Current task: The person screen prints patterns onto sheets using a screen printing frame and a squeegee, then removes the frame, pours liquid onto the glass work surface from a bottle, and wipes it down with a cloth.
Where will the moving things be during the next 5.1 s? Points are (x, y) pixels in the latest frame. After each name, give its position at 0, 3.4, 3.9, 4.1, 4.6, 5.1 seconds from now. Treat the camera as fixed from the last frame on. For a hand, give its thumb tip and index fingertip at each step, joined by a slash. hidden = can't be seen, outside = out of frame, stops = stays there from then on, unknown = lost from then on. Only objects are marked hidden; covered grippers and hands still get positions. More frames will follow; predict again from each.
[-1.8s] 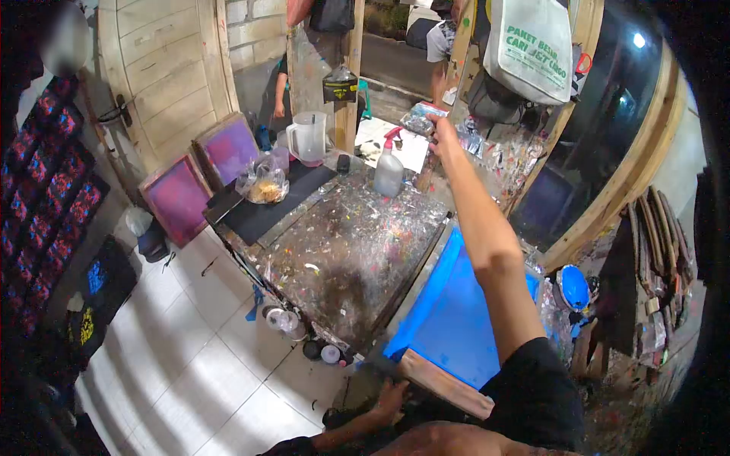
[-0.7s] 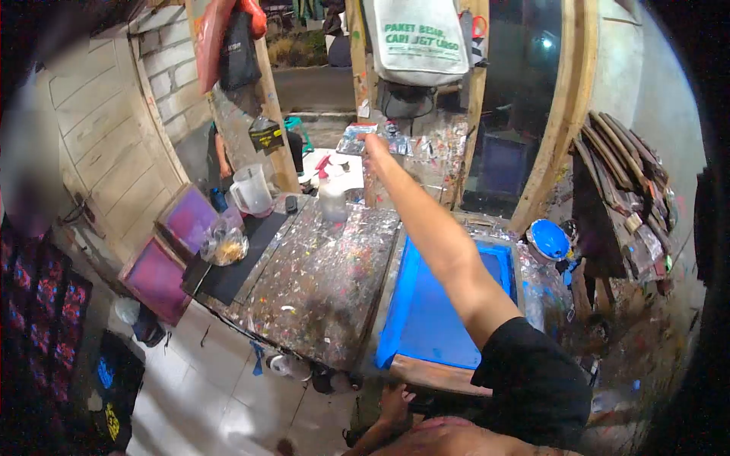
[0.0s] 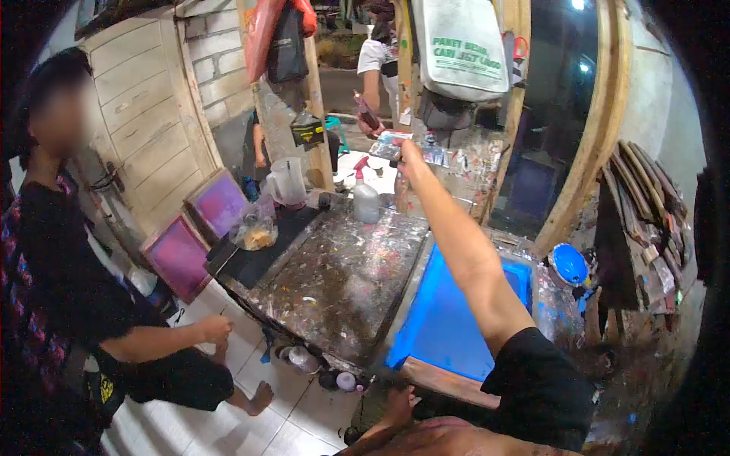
blue screen printing frame: (459, 319) hidden hidden hidden (488, 226) (461, 325)
wooden squeegee: (449, 383) hidden hidden hidden (550, 204) (462, 364)
clear film with blue pattern: (559, 313) hidden hidden hidden (562, 350) (562, 350)

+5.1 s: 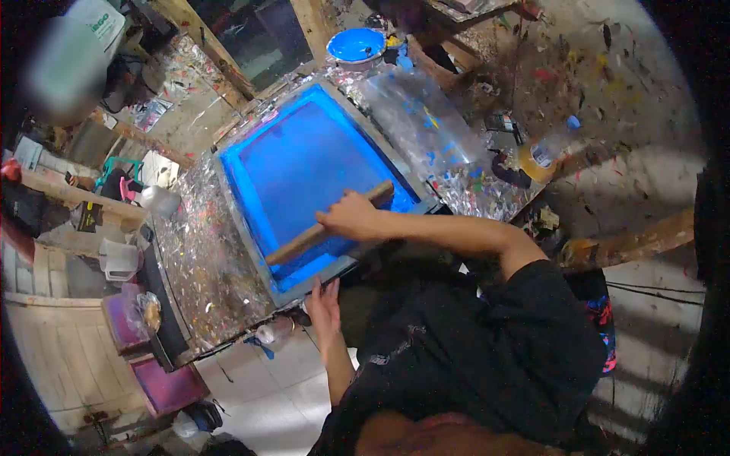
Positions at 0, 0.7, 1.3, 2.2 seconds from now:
blue screen printing frame: (317, 182) (302, 185) (302, 182) (307, 189)
wooden squeegee: (331, 225) (313, 199) (305, 181) (298, 171)
left hand: (315, 281)/(311, 274) (318, 281)/(315, 276) (322, 278)/(328, 279) (321, 280)/(326, 280)
right hand: (333, 226)/(325, 218) (314, 196)/(306, 190) (309, 178)/(304, 172) (298, 171)/(296, 164)

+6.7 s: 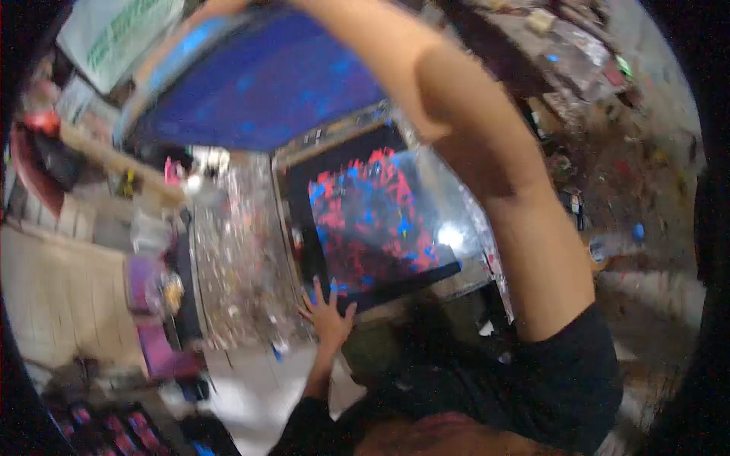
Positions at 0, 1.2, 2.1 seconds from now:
blue screen printing frame: (257, 85) (369, 231) (359, 229)
wooden squeegee: (188, 25) (372, 275) (323, 156)
clear film with blue pattern: (388, 222) (484, 170) (484, 170)
left hand: (364, 292)/(338, 268) (347, 328)/(347, 319) (354, 324)/(359, 327)
right hand: (190, 23)/outside (372, 273)/(365, 264) (321, 163)/(320, 152)

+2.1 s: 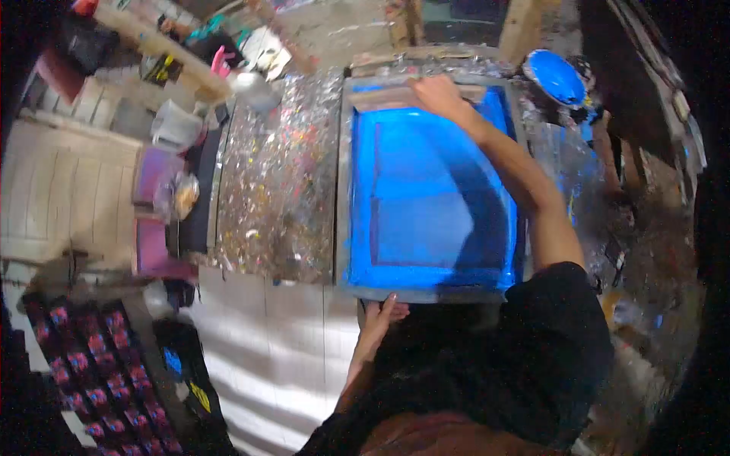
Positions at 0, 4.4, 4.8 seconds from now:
blue screen printing frame: (431, 192) hidden (456, 2)
clear film with blue pattern: (570, 182) hidden (460, 180)

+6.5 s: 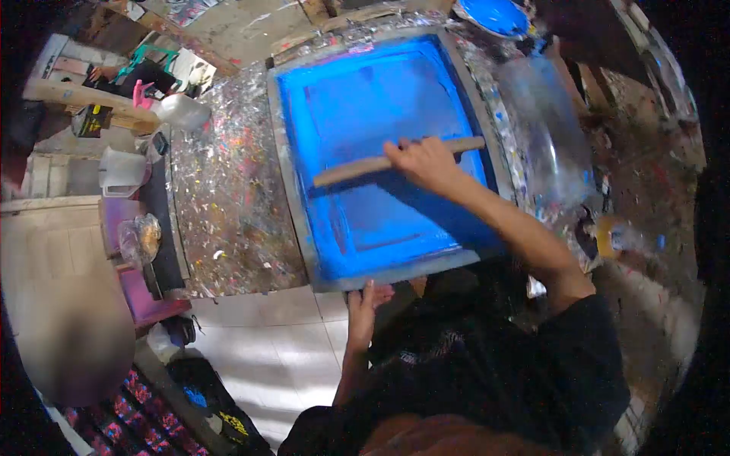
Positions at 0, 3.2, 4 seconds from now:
blue screen printing frame: (386, 160) hidden outside
clear film with blue pattern: (545, 131) hidden (408, 163)

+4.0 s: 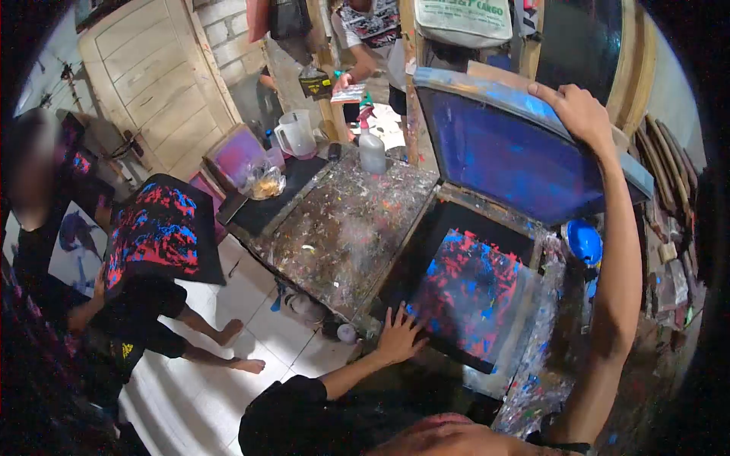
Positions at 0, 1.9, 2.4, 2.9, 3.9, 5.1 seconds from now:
blue screen printing frame: (519, 150) hidden hidden (528, 162) (473, 295) (462, 286)
wooden squeegee: (536, 91) hidden hidden (515, 89) (457, 344) (462, 289)
clear film with blue pattern: (473, 299) hidden hidden (484, 299) (564, 331) (564, 331)

